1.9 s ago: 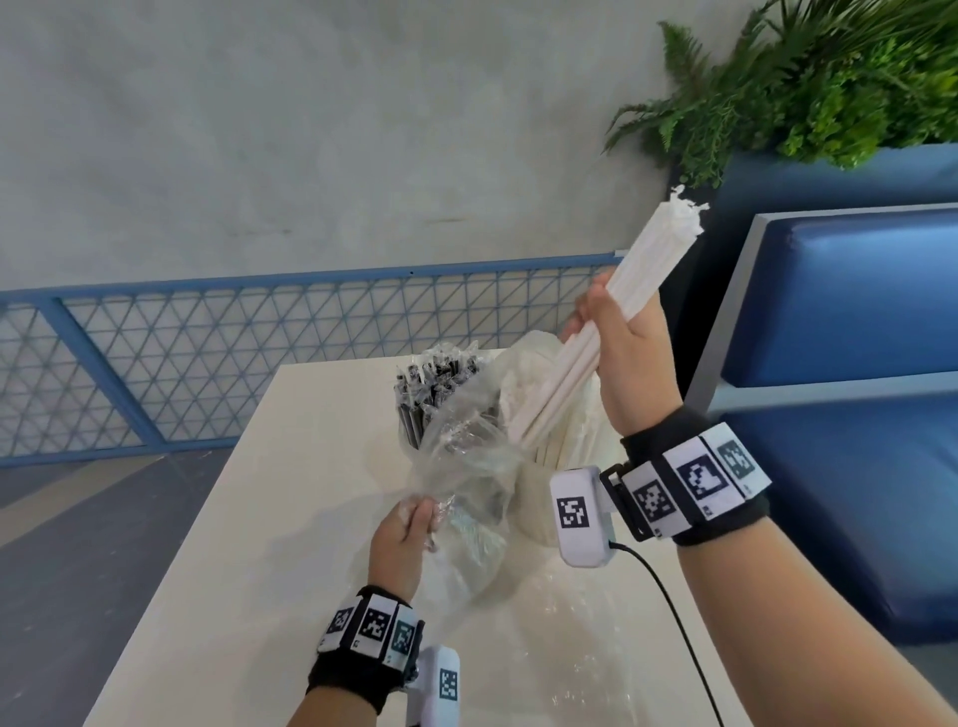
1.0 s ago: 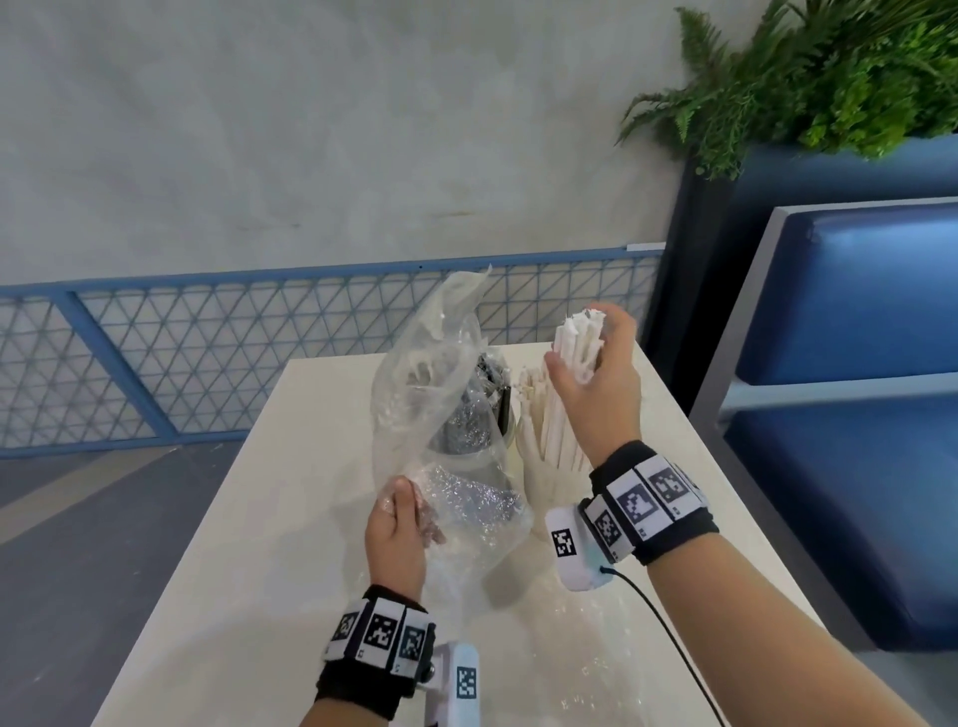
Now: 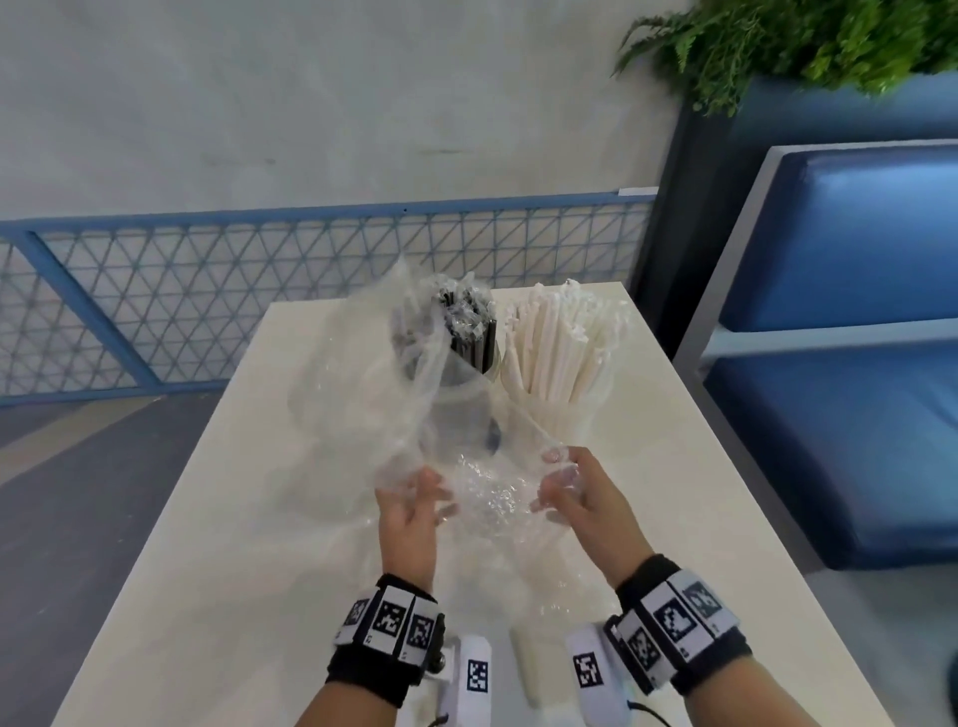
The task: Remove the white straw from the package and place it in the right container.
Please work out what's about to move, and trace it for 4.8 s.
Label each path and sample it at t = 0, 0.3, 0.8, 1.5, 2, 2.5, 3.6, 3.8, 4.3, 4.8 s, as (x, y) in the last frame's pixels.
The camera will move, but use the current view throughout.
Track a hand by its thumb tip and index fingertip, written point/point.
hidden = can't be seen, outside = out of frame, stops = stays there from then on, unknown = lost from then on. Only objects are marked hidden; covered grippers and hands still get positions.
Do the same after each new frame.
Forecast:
clear plastic bag: (427, 427) (457, 500) (495, 573) (499, 552) (493, 541) (559, 430) stops
left hand: (431, 467)/(423, 461) (395, 462)/(326, 434) (433, 485)/(399, 470) (501, 568)/(484, 500) (474, 607)/(463, 500) (524, 465)/(488, 380) (601, 323)/(568, 269) (593, 331)/(550, 243) (572, 382)/(528, 303) (579, 328)/(539, 268)
right hand: (542, 484)/(540, 461) (566, 512)/(559, 498) (580, 535)/(575, 528) (517, 604)/(534, 506) (529, 622)/(551, 513) (551, 483)/(582, 467) (552, 314)/(588, 244) (560, 297)/(573, 247) (563, 371)/(606, 279) (564, 305)/(586, 258)

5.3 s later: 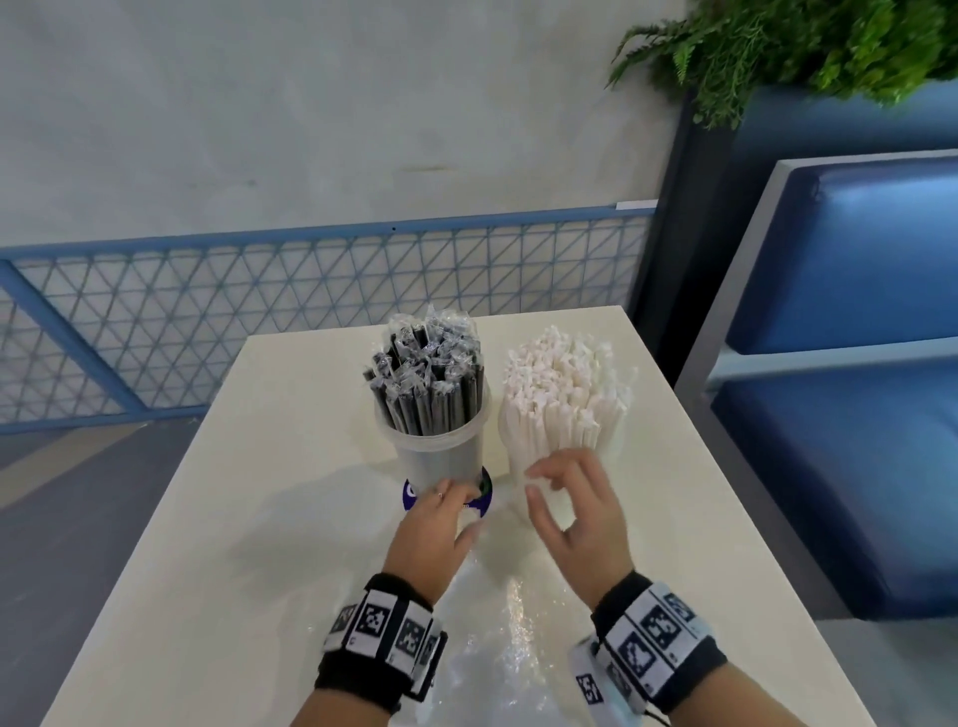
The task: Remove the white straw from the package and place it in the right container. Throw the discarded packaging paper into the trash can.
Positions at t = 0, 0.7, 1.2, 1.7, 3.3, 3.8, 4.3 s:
clear plastic bag: (509, 630) (458, 696) (308, 638) (243, 648) hidden hidden hidden
left hand: (488, 516)/(482, 483) (441, 610)/(416, 545) (364, 610)/(353, 578) (297, 584)/(254, 552) unknown
right hand: (528, 483)/(527, 471) (484, 592)/(484, 598) (453, 582)/(459, 601) (428, 568)/(453, 481) unknown

